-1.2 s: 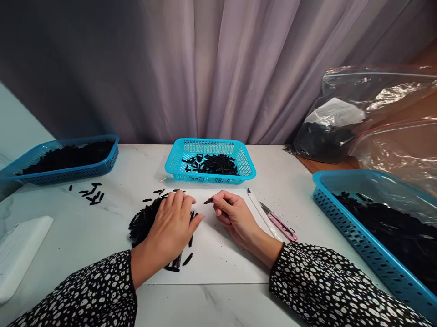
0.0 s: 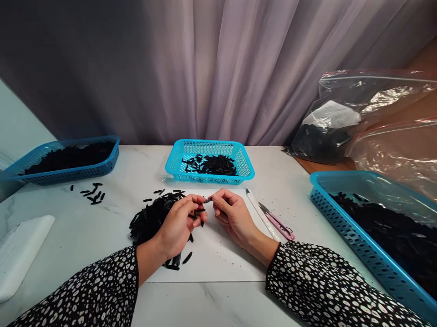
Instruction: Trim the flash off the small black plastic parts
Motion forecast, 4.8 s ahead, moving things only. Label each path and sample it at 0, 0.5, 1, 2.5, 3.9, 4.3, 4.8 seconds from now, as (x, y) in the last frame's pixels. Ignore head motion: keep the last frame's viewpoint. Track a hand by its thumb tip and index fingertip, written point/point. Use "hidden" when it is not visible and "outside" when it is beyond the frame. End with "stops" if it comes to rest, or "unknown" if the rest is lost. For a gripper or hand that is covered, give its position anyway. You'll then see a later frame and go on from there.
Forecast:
handful of black plastic parts: (197, 214) (197, 219) (192, 209) (194, 221) (192, 215) (192, 207) (194, 207)
left hand: (203, 201)/(205, 202) (205, 205)/(207, 205) (197, 219)/(201, 197) (210, 198)/(202, 211) (208, 199)/(207, 210) (206, 204)/(206, 196) (204, 196)/(205, 198)
right hand: (212, 195)/(214, 203) (214, 189)/(216, 200) (332, 187)/(341, 196) (207, 195)/(206, 202) (211, 195)/(204, 199) (214, 191)/(209, 198) (206, 200)/(205, 205)

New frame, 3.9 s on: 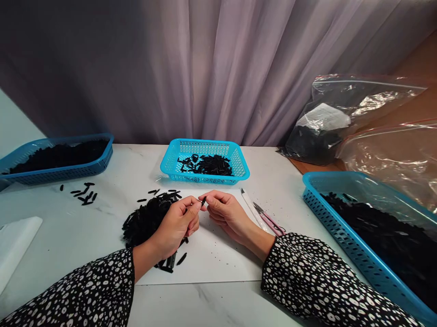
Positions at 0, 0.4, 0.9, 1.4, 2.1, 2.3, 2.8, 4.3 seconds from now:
handful of black plastic parts: (186, 216) (187, 208) (188, 208) (191, 210) (189, 204) stops
small black plastic part: hidden hidden hidden (202, 201) (208, 197) (210, 198) (211, 199) hidden
left hand: (203, 200)/(202, 211) (201, 205)/(201, 197) (199, 196)/(200, 199) (197, 199)/(201, 200) (202, 200)/(200, 204) (202, 201)/(202, 202) (204, 203)/(199, 210) (204, 203)/(197, 214)
right hand: (205, 196)/(199, 200) (208, 192)/(204, 199) (201, 201)/(200, 206) (205, 195)/(197, 198) (210, 193)/(205, 196) (210, 194)/(209, 198) (212, 192)/(212, 201) (206, 197)/(209, 205)

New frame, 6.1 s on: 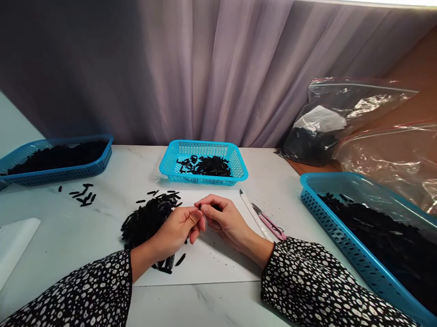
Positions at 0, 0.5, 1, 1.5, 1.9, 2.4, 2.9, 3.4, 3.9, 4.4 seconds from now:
left hand: (206, 208)/(201, 229) (197, 210)/(201, 199) (202, 203)/(202, 205) (203, 205)/(199, 211) (199, 203)/(198, 195) (201, 202)/(197, 205) (201, 202)/(196, 210) (201, 201)/(197, 209) (200, 204)/(194, 212) (199, 205)/(191, 214)
right hand: (201, 203)/(198, 207) (208, 196)/(202, 197) (208, 198)/(204, 198) (202, 201)/(198, 201) (207, 196)/(201, 196) (208, 196)/(201, 195) (204, 199)/(198, 199) (204, 199)/(202, 202) unknown

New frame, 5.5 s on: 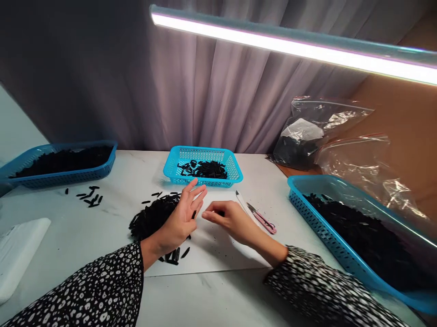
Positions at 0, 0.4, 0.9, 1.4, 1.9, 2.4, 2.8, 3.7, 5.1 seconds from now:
small black plastic part: hidden (203, 199) (210, 194) (211, 194) (212, 195) hidden hidden hidden hidden
handful of black plastic parts: hidden hidden (190, 216) (190, 203) (194, 208) (195, 210) (193, 210) (194, 202) (193, 208)
small black plastic part: hidden hidden hidden hidden (199, 199) (208, 199) stops
left hand: (196, 229)/(199, 180) (187, 217)/(200, 195) (186, 215)/(188, 220) (196, 203)/(196, 207) (204, 200)/(205, 196) (210, 198)/(206, 200) (207, 204)/(204, 202) (207, 199)/(206, 198) (201, 198)/(205, 192)
right hand: (202, 212)/(209, 221) (204, 196)/(204, 202) (213, 192)/(208, 193) (214, 191)/(210, 194) (215, 191)/(218, 200) (211, 194)/(218, 202) (210, 192)/(208, 199) (212, 195)/(212, 197) (211, 194)/(214, 202)

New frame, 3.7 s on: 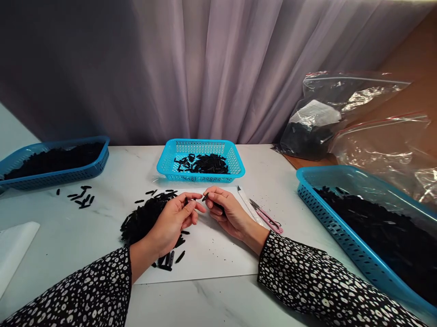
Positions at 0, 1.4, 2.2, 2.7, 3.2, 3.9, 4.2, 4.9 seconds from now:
left hand: (201, 200)/(201, 197) (195, 198)/(199, 190) (201, 198)/(199, 207) (195, 201)/(195, 195) (200, 197)/(193, 201) (199, 199)/(197, 196) (199, 196)/(198, 200) (197, 197)/(193, 200)
right hand: (206, 195)/(207, 197) (205, 194)/(210, 202) (203, 196)/(206, 203) (204, 194)/(200, 194) (197, 201)/(202, 207) (205, 193)/(210, 199) (205, 194)/(209, 198) (207, 194)/(204, 192)

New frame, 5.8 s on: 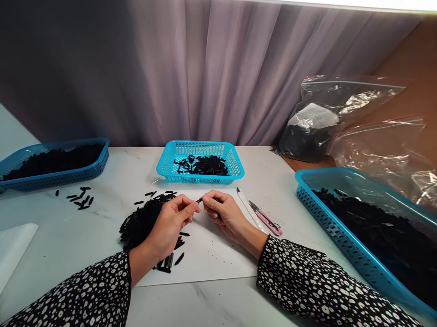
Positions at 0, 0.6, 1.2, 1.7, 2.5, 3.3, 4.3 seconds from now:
small black plastic part: hidden hidden hidden hidden (193, 199) (198, 202) (202, 195)
left hand: (201, 203)/(196, 210) (196, 199)/(191, 199) (200, 207)/(187, 204) (198, 202)/(192, 196) (195, 201)/(186, 201) (200, 204)/(190, 202) (184, 215)/(198, 218)
right hand: (201, 198)/(206, 204) (205, 197)/(205, 196) (195, 206)/(199, 207) (204, 197)/(204, 199) (204, 197)/(204, 197) (200, 198)/(203, 204) (206, 197)/(202, 195)

